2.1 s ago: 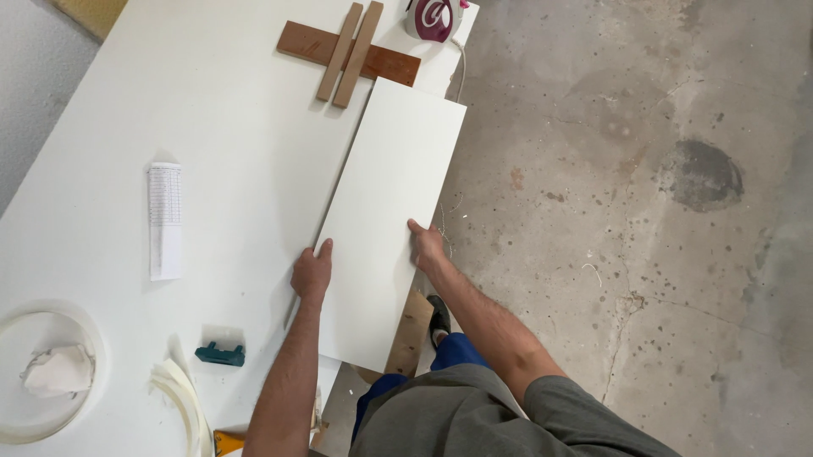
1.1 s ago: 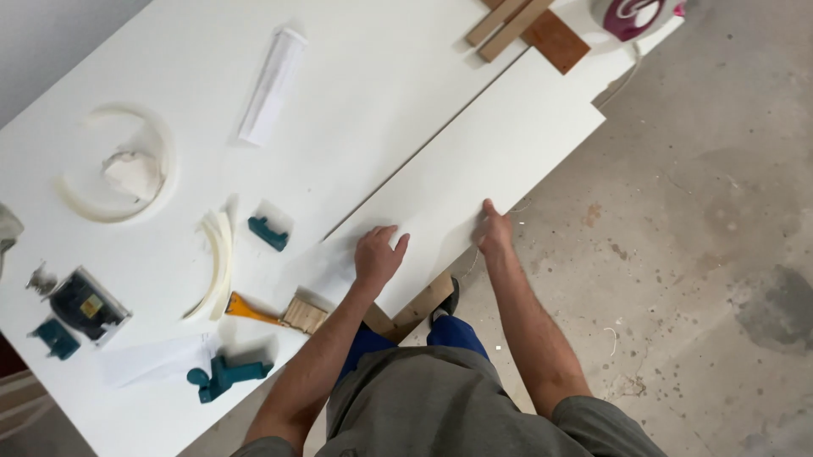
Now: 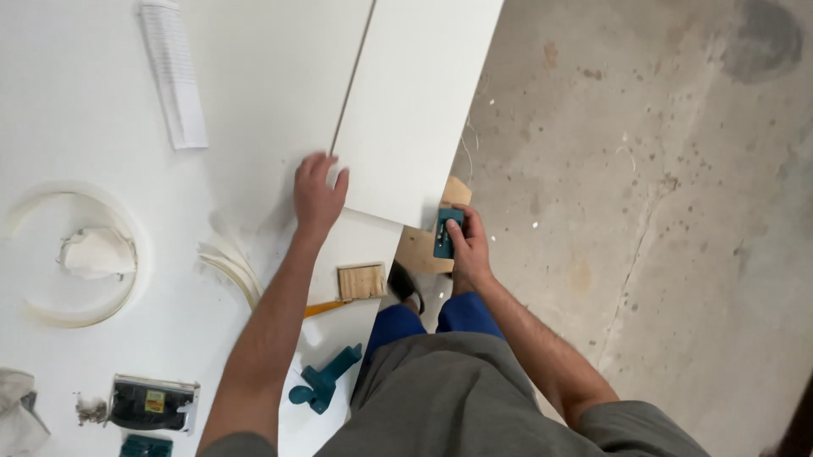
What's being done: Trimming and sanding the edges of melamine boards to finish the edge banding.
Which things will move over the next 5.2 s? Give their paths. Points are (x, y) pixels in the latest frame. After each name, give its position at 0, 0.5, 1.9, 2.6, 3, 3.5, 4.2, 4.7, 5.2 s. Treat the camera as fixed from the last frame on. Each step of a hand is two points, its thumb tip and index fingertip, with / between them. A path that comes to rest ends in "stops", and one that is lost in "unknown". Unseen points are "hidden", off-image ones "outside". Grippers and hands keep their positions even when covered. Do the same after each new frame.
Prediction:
small teal edge trimmer: (447, 234) (436, 239) outside outside (522, 77) (403, 143) (250, 230) stops
wooden sanding block: (361, 282) (361, 282) (361, 282) (361, 282) (361, 282) (361, 282) (359, 264) (441, 221) (455, 132)
left hand: (345, 168)/(336, 157) (409, 98)/(378, 68) (414, 109)/(397, 60) (415, 99)/(397, 55) (407, 100)/(394, 64) (373, 122)/(359, 95) (373, 150)/(364, 124) (403, 85)/(381, 52) (413, 79)/(387, 39)
right hand: (449, 221)/(453, 202) (443, 229)/(446, 217) outside outside (522, 75)/(526, 62) (322, 253)/(322, 240) (359, 281)/(354, 262) (434, 237)/(440, 217) (451, 140)/(455, 122)

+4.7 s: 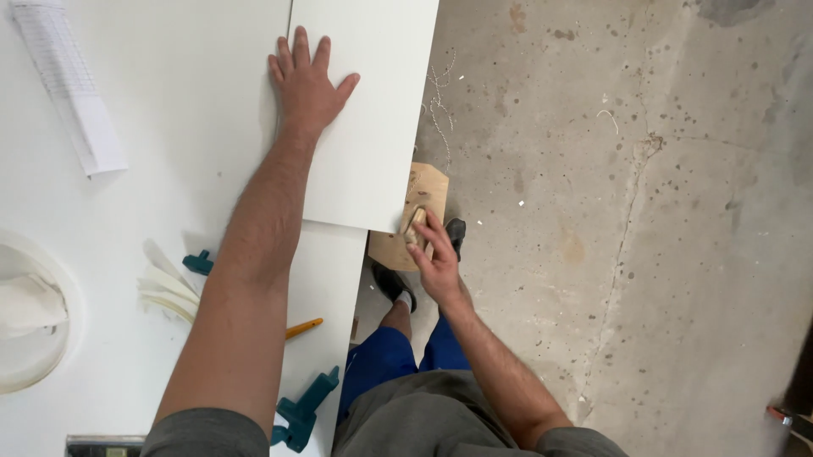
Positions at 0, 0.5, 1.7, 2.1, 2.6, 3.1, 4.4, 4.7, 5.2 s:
wooden sanding block: (417, 227) (420, 126) (404, 224) (402, 236) (409, 155) (398, 210) (412, 103) outside outside
left hand: (354, 77)/(323, 42) (365, 69)/(328, 25) (364, 73)/(326, 26) (366, 73)/(326, 27) (367, 73)/(328, 28) (365, 74)/(327, 28) (374, 81)/(334, 22) (375, 83)/(336, 20) (375, 76)/(338, 15)
right hand: (409, 247)/(414, 223) (416, 134)/(418, 113) (405, 223)/(404, 205) (402, 235)/(397, 218) (404, 179)/(400, 163) (402, 213)/(394, 201) (417, 99)/(407, 81) outside outside

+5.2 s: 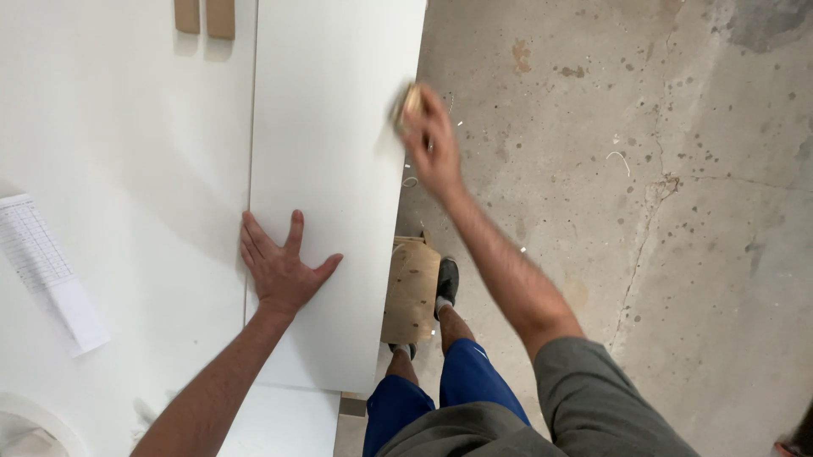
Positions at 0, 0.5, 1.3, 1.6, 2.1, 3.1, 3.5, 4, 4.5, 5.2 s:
wooden sanding block: (408, 109) (417, 76) outside (398, 95) (383, 200) (382, 313) (312, 436) (312, 415) stops
yellow scraper: outside outside outside outside outside outside outside outside (362, 444) (366, 416)
left hand: (342, 251)/(298, 208) (342, 250)/(299, 206) (343, 251)/(300, 207) (343, 250)/(301, 207) (335, 246)/(302, 211) (324, 242)/(297, 220) (324, 243)/(297, 226) unknown
right hand: (406, 127)/(406, 109) (412, 84)/(412, 63) (407, 6)/outside (397, 107)/(390, 89) (391, 218)/(375, 212) (371, 348)/(367, 340) (310, 456)/(298, 452) outside (365, 433)/(354, 432) (366, 404)/(359, 403)

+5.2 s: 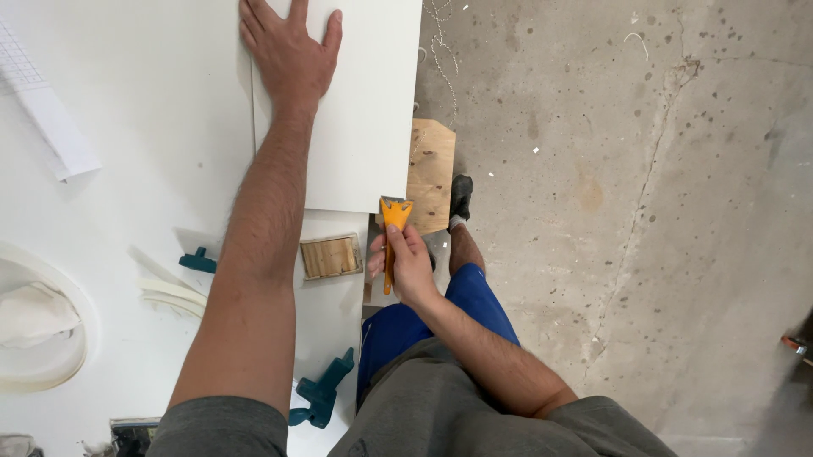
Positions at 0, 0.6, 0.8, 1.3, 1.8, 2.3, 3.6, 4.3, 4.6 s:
wooden sanding block: (330, 256) (330, 256) (330, 256) (330, 256) (330, 256) (330, 256) (330, 256) (323, 253) (412, 219)
yellow scraper: (394, 231) (407, 134) (412, 80) outside outside outside (313, 330) (307, 282) (307, 282)
left hand: (333, 9)/outside (333, 12)/outside (335, 11)/outside (335, 8)/outside (333, 10)/outside (331, 8)/outside (461, 258)/(449, 243) (448, 343)/(435, 322) (349, 245)/(346, 237)
right hand: (392, 227)/(382, 229) (403, 127)/(397, 135) (407, 72)/(400, 81) outside outside outside (323, 323)/(316, 294) (319, 278)/(311, 261) (433, 196)/(397, 188)

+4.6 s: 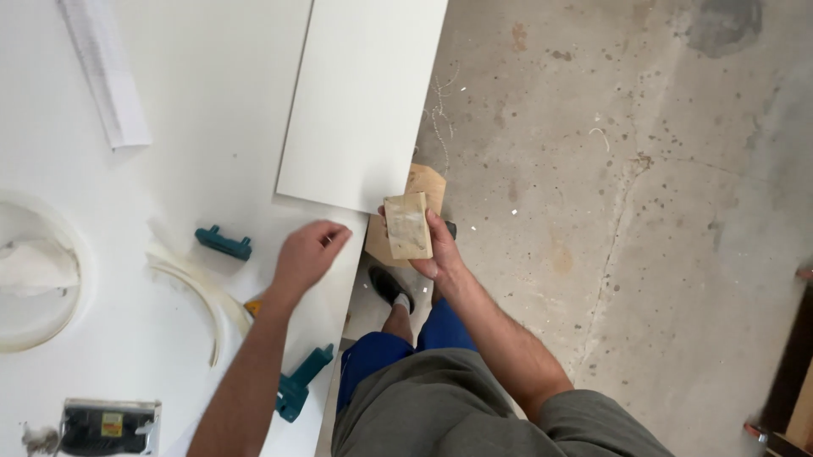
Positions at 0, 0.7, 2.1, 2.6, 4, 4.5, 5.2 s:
wooden sanding block: (408, 226) (415, 155) (407, 199) (418, 155) (421, 98) (434, 43) (433, 6)
left hand: (353, 236)/(350, 231) (375, 92)/(336, 55) (375, 88)/(338, 51) (375, 94)/(341, 52) (376, 99)/(346, 49) stops
right hand: (428, 204)/(399, 197) (412, 175)/(414, 158) (405, 204)/(405, 188) (413, 161)/(416, 142) (419, 96)/(419, 76) (433, 40)/(432, 20) outside

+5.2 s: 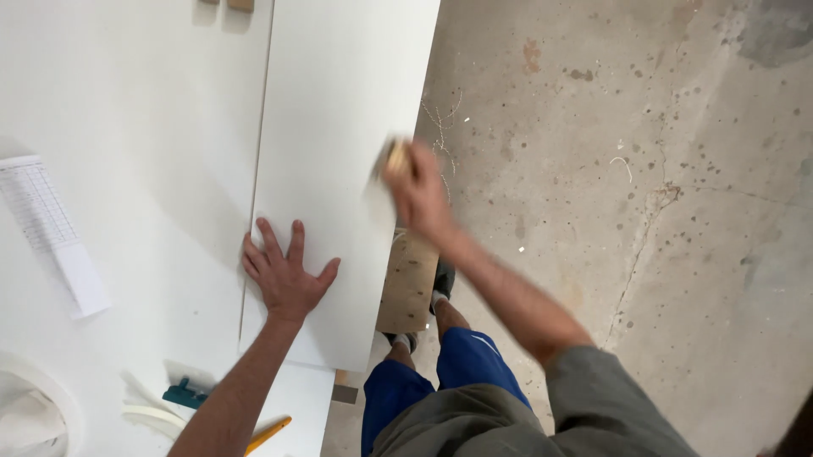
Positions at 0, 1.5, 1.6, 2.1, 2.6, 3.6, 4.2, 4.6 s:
wooden sanding block: (394, 161) (421, 66) outside (438, 13) outside (354, 346) (382, 384) (372, 368)
right hand: (390, 166)/(391, 149) (418, 89)/(416, 71) (439, 2)/outside (432, 23)/(430, 1) outside (343, 365)/(355, 322) (381, 387)/(397, 368) (364, 372)/(385, 363)

